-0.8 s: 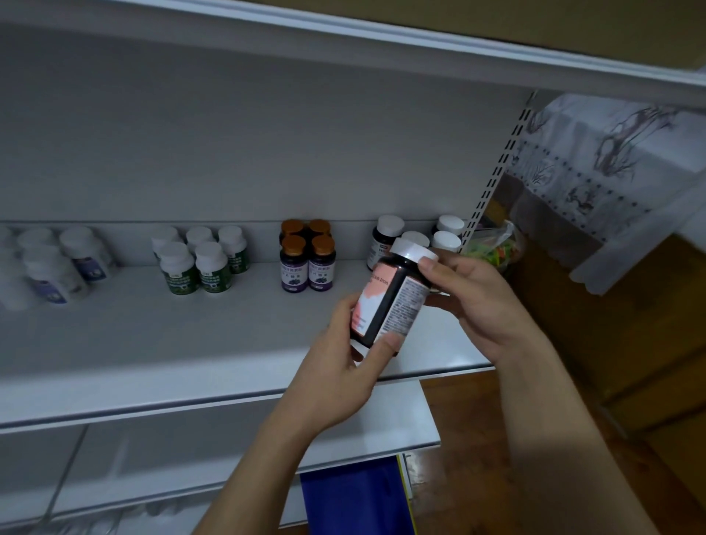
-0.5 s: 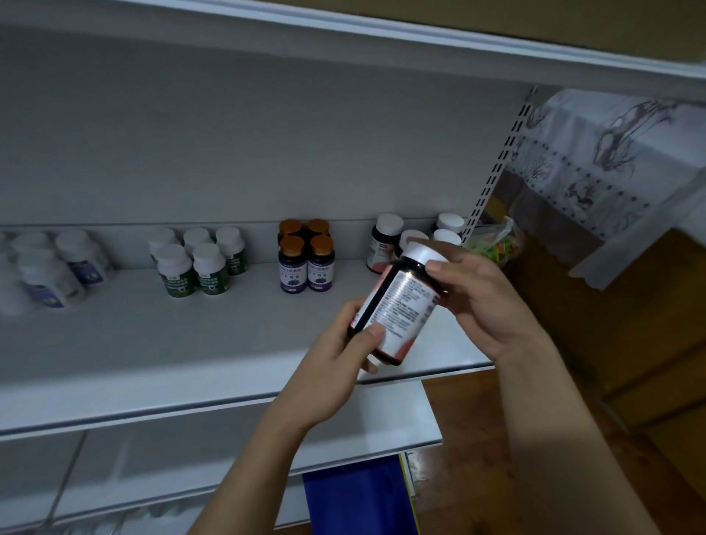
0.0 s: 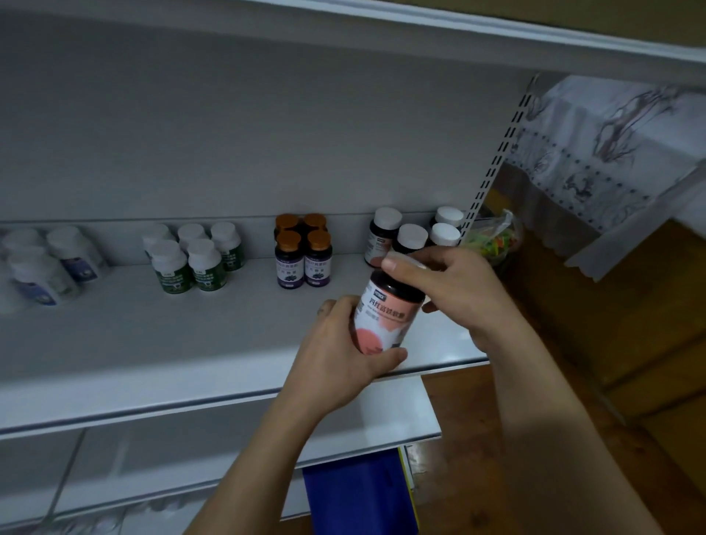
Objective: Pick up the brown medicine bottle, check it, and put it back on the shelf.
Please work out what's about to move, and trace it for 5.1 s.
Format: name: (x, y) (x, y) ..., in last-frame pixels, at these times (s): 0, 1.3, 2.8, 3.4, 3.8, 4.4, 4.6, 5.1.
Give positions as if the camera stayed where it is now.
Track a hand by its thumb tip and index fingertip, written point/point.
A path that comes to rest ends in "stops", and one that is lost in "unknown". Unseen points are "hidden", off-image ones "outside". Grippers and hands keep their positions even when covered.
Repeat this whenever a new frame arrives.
brown medicine bottle with white cap and pink-white label: (388, 308) (447, 182) hidden (420, 220) stops
brown medicine bottle with white cap and pink-white label: (382, 236) (382, 236) (368, 232) (436, 290) (440, 324) (422, 343) (425, 341) (437, 335)
left hand: (408, 350)/(376, 307) (406, 272)/(381, 242) (368, 293)/(338, 254) (455, 343)/(424, 266) (477, 417)/(419, 310) (460, 451)/(408, 304) (461, 446)/(412, 300) (467, 410)/(429, 291)
right hand: (384, 258)/(394, 259) (437, 169)/(449, 147) (372, 219)/(389, 199) (472, 258)/(470, 238) (466, 283)/(452, 271) (444, 298)/(429, 279) (451, 295)/(436, 281) (466, 295)/(457, 282)

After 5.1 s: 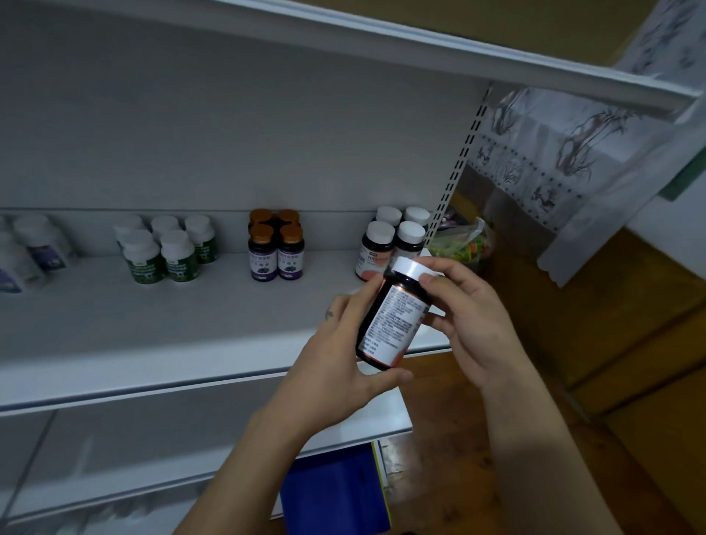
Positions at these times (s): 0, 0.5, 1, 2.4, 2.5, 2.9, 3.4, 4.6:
brown medicine bottle with white cap and pink-white label: (394, 314) (399, 307) (408, 305) (394, 294) (391, 298) (363, 294) (363, 291) (343, 246)
left hand: (416, 377)/(384, 270) (416, 363)/(382, 280) (433, 367)/(387, 275) (412, 338)/(388, 289) (415, 347)/(385, 292) (373, 327)/(349, 274) (387, 329)/(362, 283) (333, 298)/(311, 270)
right hand: (418, 276)/(409, 264) (425, 263)/(423, 258) (440, 265)/(420, 252) (399, 249)/(396, 234) (380, 245)/(389, 235) (364, 231)/(358, 242) (359, 244)/(372, 234) (344, 225)/(351, 207)

